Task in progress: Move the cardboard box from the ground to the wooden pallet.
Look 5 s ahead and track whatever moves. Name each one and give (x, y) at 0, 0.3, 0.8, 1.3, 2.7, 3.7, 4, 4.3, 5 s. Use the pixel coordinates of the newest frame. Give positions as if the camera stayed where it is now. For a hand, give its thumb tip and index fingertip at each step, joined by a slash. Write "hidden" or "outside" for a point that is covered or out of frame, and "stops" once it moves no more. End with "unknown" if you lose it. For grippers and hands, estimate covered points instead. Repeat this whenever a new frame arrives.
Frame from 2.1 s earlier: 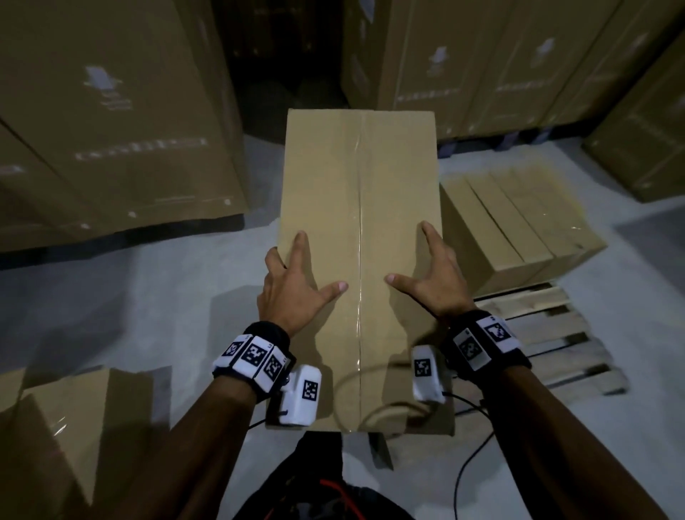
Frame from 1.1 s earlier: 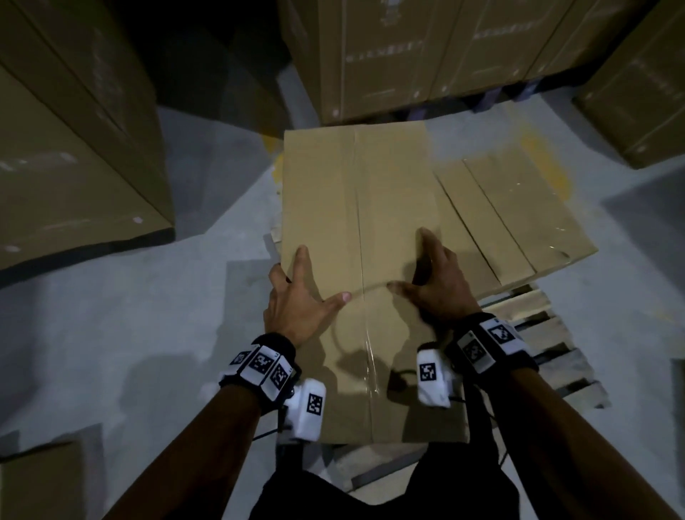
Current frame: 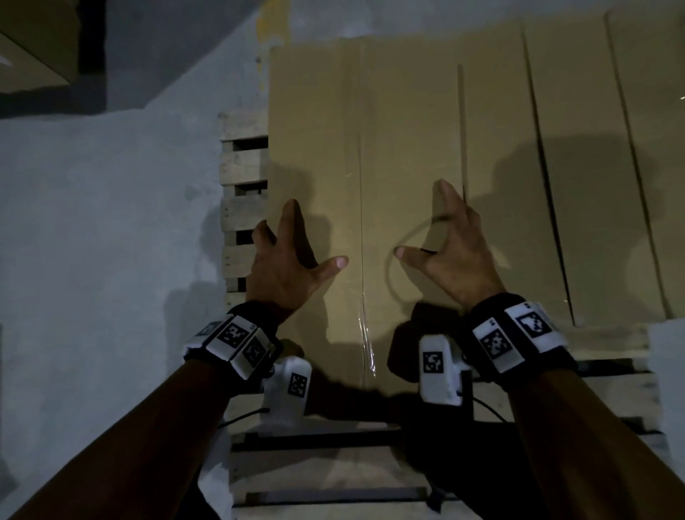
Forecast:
long cardboard box with clear taped seam: (364, 225) (368, 211) (370, 200) (378, 201) (384, 191) (384, 186) (382, 186) (378, 182) (381, 176)
left hand: (345, 260)/(288, 203) (354, 238)/(299, 191) (362, 230)/(308, 185) (366, 224)/(316, 181) (366, 280)/(321, 226) (366, 275)/(319, 223) (363, 268)/(314, 222) (355, 270)/(314, 223) (355, 276)/(315, 225)
right hand: (398, 251)/(445, 180) (402, 225)/(444, 161) (406, 215)/(447, 156) (424, 242)/(451, 192) (460, 347)/(495, 293) (455, 340)/(488, 284) (437, 340)/(485, 284) (435, 341)/(489, 285) (440, 340)/(474, 291)

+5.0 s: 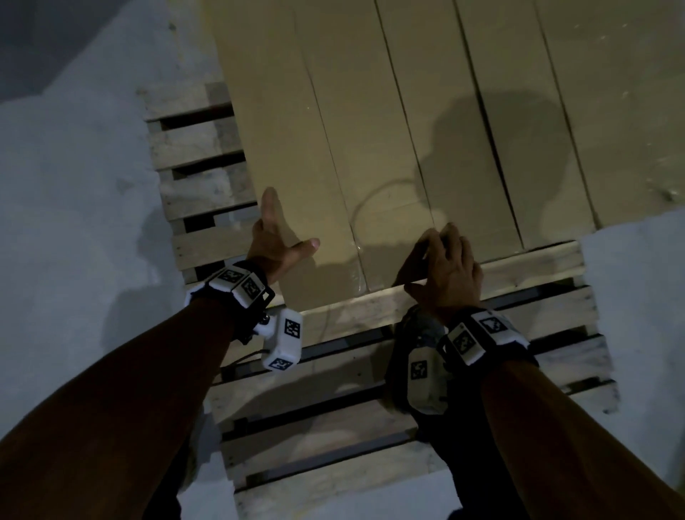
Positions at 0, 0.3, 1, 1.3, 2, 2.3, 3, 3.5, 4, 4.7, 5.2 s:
long cardboard box with clear taped seam: (326, 137) (351, 153) stops
left hand: (315, 236)/(266, 192) (268, 300)/(263, 259) unknown
right hand: (407, 284)/(432, 233) (371, 320)/(396, 289) unknown

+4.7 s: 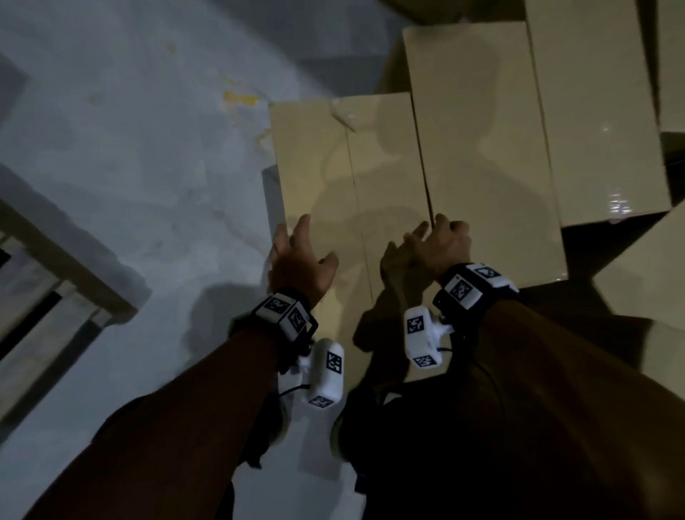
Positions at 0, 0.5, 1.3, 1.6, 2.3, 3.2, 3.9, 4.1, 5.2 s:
long cardboard box with loose tape end: (359, 231) (359, 236) (312, 193) (205, 85) hidden hidden hidden hidden hidden
left hand: (334, 253)/(304, 218) (336, 245)/(295, 208) (275, 228)/(212, 175) outside unknown
right hand: (410, 233)/(434, 226) (389, 233)/(424, 214) (341, 222)/(411, 147) (174, 63)/outside unknown

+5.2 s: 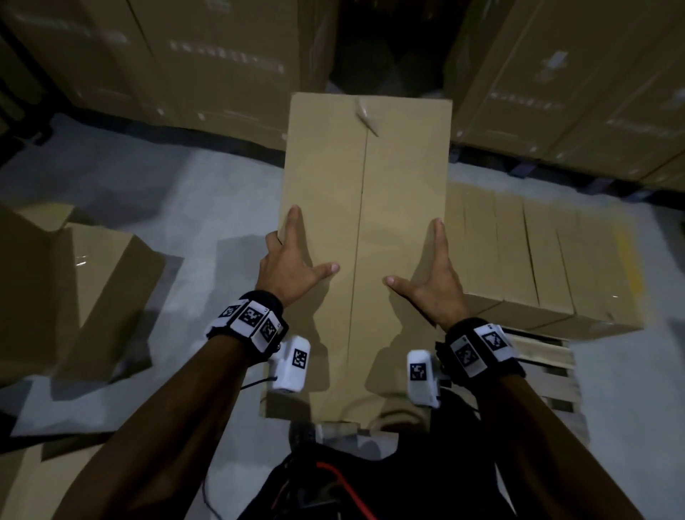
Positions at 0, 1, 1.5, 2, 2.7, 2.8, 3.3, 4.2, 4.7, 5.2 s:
long cardboard box with loose tape end: (358, 257) (394, 263) (389, 254) (390, 244) (388, 242) (388, 241) (392, 234) stops
left hand: (338, 265)/(293, 207) (391, 254)/(364, 225) (388, 251)/(364, 226) (389, 231)/(367, 212) (388, 222)/(370, 206) (388, 225)/(370, 209) (386, 258)/(371, 237) (378, 285)/(370, 257) (378, 283)/(370, 255) (383, 284)/(369, 255)
right hand: (388, 277)/(444, 216) (422, 268)/(446, 233) (415, 263)/(435, 234) (412, 241)/(433, 219) (415, 232)/(434, 214) (417, 237)/(431, 218) (427, 265)/(434, 247) (424, 291)/(434, 268) stops

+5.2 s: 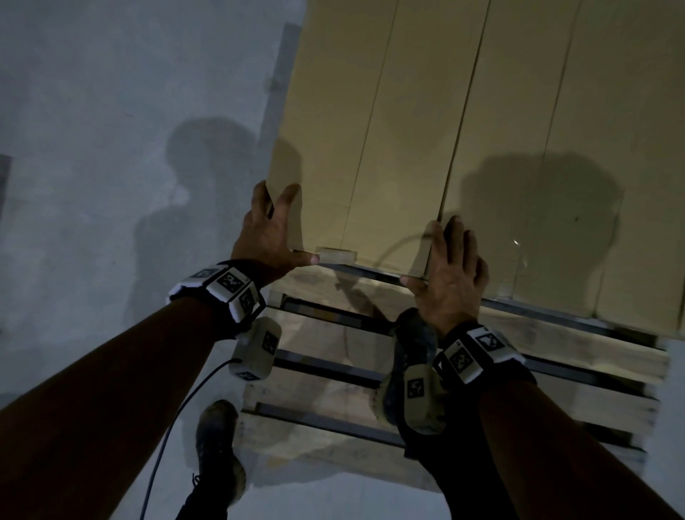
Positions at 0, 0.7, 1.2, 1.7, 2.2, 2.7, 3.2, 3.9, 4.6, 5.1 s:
left hand: (316, 261)/(290, 186) (288, 274)/(278, 232) outside unknown
right hand: (404, 276)/(440, 222) (407, 297)/(426, 263) outside unknown

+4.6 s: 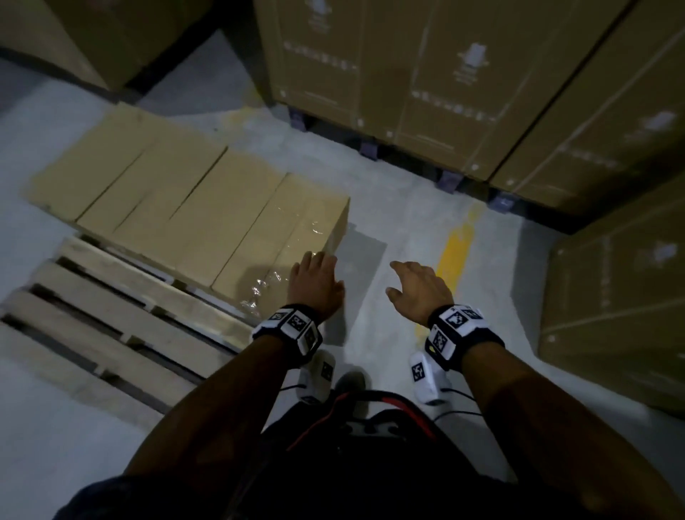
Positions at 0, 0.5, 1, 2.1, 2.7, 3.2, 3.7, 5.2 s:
cardboard box covered in shiny tape: (284, 249) (284, 249) (284, 249) (283, 244) (280, 243) (277, 242) (272, 240) (268, 239)
left hand: (339, 283)/(330, 259) (350, 250)/(328, 236) (361, 259)/(334, 253) (317, 275)/(297, 270) (310, 275)/(292, 268) (307, 273)/(288, 267) (303, 273)/(284, 266) (302, 271)/(282, 265)
right hand: (390, 287)/(396, 260) (394, 228)/(383, 209) (401, 221)/(382, 205) (326, 259)/(308, 242) (319, 255)/(304, 240) (315, 254)/(301, 238) (311, 253)/(297, 238) (313, 243)/(300, 228)

